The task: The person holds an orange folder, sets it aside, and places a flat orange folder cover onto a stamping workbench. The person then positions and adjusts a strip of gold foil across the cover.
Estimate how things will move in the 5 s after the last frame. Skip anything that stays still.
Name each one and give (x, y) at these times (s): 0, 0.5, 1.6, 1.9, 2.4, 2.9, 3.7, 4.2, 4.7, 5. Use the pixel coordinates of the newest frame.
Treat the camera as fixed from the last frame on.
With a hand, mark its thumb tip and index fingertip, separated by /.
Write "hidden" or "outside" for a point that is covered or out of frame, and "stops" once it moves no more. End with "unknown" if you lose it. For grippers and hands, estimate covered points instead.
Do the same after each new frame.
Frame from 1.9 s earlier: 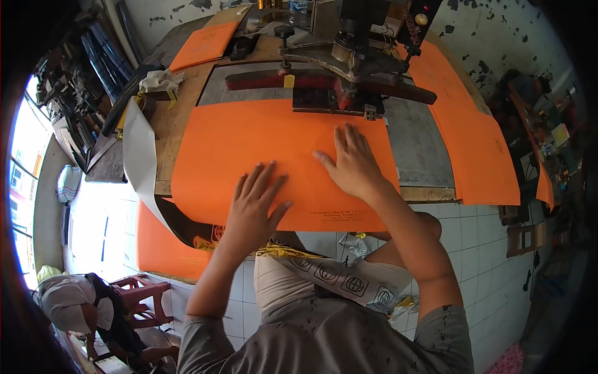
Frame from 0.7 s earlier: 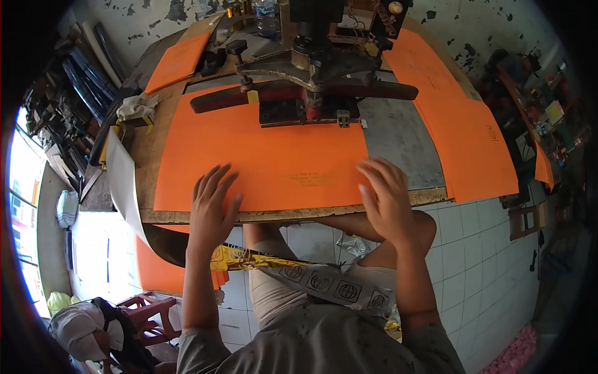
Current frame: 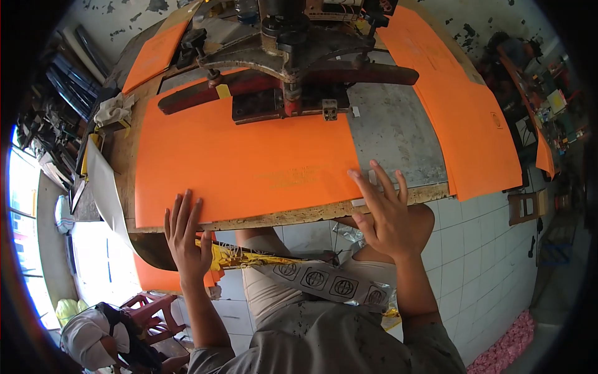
left hand: (207, 225)/(199, 200) (216, 225)/(206, 196) (205, 223)/(199, 208) (205, 221)/(200, 206) (206, 223)/(201, 208) (206, 223)/(198, 212) stops
right hand: (356, 209)/(358, 171) (363, 215)/(368, 177) (366, 220)/(367, 191) (365, 222)/(368, 193) (364, 222)/(368, 194) (362, 223)/(368, 195) (362, 226)/(367, 199) stops

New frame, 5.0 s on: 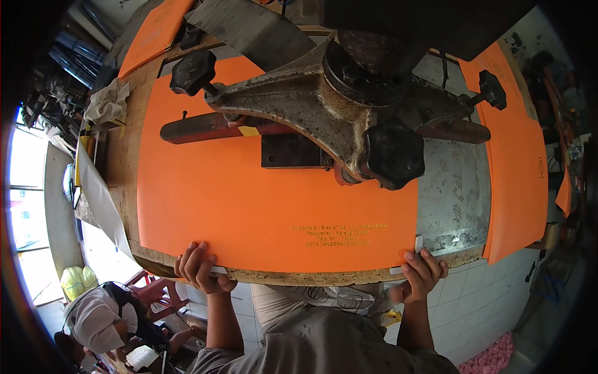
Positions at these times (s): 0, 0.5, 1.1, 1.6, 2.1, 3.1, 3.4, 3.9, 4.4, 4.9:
gold foil strip: (308, 295) (308, 295) (308, 295) (308, 295) (308, 295) (308, 295) (308, 295) (308, 295) (287, 291) (266, 287)
left hand: (221, 279)/(210, 258) (221, 279)/(211, 257) (220, 279)/(210, 258) (221, 279)/(208, 257) (219, 277)/(210, 259) (220, 279)/(209, 256) (220, 279)/(210, 256) (219, 279)/(210, 257) (190, 291)/(185, 279) (192, 271)/(166, 274)
right hand: (392, 293)/(403, 264) (391, 292)/(402, 265) (392, 293)/(404, 265) (393, 292)/(408, 265) (396, 295)/(418, 271) (394, 291)/(416, 267) (392, 292)/(414, 267) (393, 293)/(412, 266) (389, 305)/(394, 296) (321, 303)/(322, 286)

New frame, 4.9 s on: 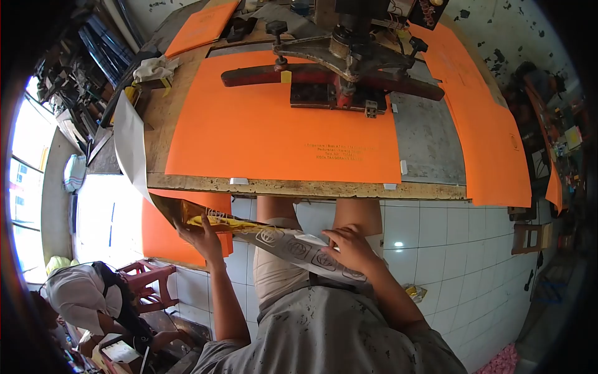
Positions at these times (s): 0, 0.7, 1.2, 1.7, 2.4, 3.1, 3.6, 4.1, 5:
gold foil strip: (271, 238) (279, 234) (279, 234) (279, 234) (279, 234) (226, 267) (294, 173) (285, 165) (294, 160)
left hand: (203, 215)/(175, 218) (226, 202)/(211, 185) (249, 190)/(240, 171) (251, 190)/(239, 172) (212, 199)/(180, 191) (157, 232)/(138, 226) (209, 227)/(211, 199) (277, 224)/(284, 223) (188, 194)/(191, 186)
right hand: (324, 251)/(325, 235) (384, 202)/(395, 179) (386, 195)/(393, 174) (386, 194)/(393, 173) (370, 226)/(378, 212) (321, 278)/(320, 272) (434, 174)/(433, 173) (441, 172)/(438, 169) (458, 175)/(449, 171)

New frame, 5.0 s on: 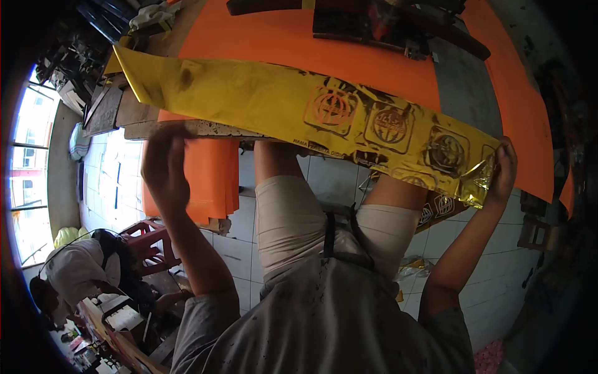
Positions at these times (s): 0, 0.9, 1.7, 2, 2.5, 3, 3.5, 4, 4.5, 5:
gold foil strip: (313, 105) (307, 74) (330, 52) (339, 37) (339, 33) (310, 21) (308, 20) (306, 22) outside outside
left hand: (176, 138)/(182, 129) (193, 71)/(195, 61) (184, 47)/(186, 33) (205, 34)/(204, 22) (216, 27)/(214, 18) (217, 26)/(220, 15) (222, 25)/(223, 16) (216, 23)/(218, 14) (228, 147)/(196, 117) (242, 137)/(200, 128)
right hand: (501, 147)/(492, 141) (508, 141)/(497, 137) (503, 122)/(504, 130) (506, 81)/(509, 87) (500, 68)/(504, 76) (500, 70)/(505, 77) (501, 68)/(506, 77) (500, 68)/(505, 75) (481, 131)/(484, 111) (467, 153)/(469, 130)

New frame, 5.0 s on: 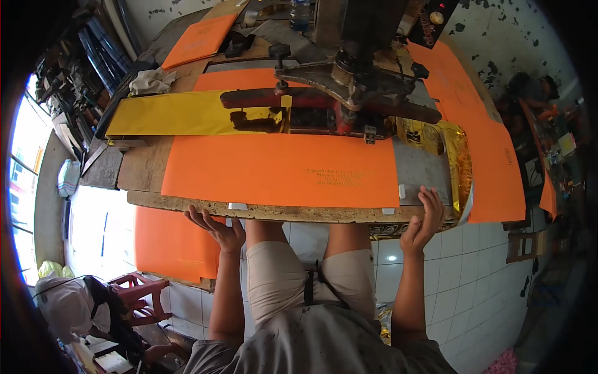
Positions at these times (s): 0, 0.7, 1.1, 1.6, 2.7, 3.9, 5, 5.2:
gold foil strip: (266, 114) (268, 128) (268, 137) (271, 164) (258, 317) (247, 267) (302, 190) (301, 161)
left hand: (235, 215)/(200, 207) (229, 226)/(202, 210) (229, 231)/(202, 214) (319, 283)/(311, 248) (406, 296)/(418, 276) (384, 326)/(394, 302) (202, 149)/(200, 124) (205, 137)/(206, 115)
right hand: (419, 213)/(421, 193) (396, 161)/(402, 142) (400, 168)/(407, 145) (393, 212)/(397, 185) (460, 276)/(436, 238) (446, 291)/(452, 281) (461, 223)/(463, 223) (462, 182)/(463, 185)

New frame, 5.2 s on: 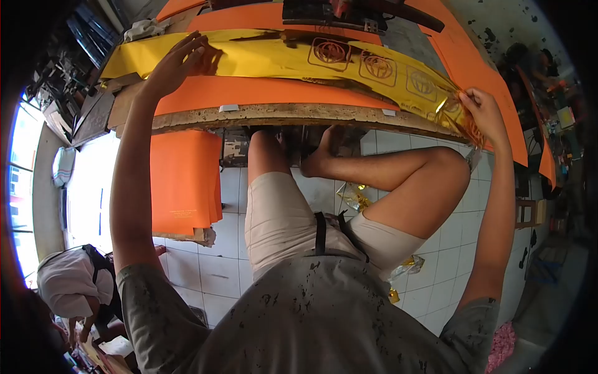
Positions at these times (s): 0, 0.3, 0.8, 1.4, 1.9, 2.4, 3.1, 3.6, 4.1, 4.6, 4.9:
gold foil strip: (294, 54) (288, 45) (280, 40) (198, 43) (141, 51) (142, 49) (242, 12) (241, 3) (230, 6) (223, 13) (238, 21)
left hand: (199, 50)/(201, 36) (201, 46)/(202, 34) (176, 43)/(177, 33) (168, 48)/(176, 32) (187, 28)/(183, 26) (185, 32)/(187, 34) (178, 36)/(184, 24) (169, 23)/(170, 16) (179, 131)/(153, 118) (184, 135)/(156, 123) (180, 140)/(155, 124)
right hand: (462, 94)/(463, 100) (446, 70)/(450, 78) (433, 41)/(438, 50) (420, 28)/(428, 23) (417, 28)/(424, 24) (411, 28)/(417, 28) (411, 25)/(413, 29) (424, 25)/(423, 24) (423, 97)/(425, 87) (443, 84)/(448, 67) (462, 74)/(454, 59)

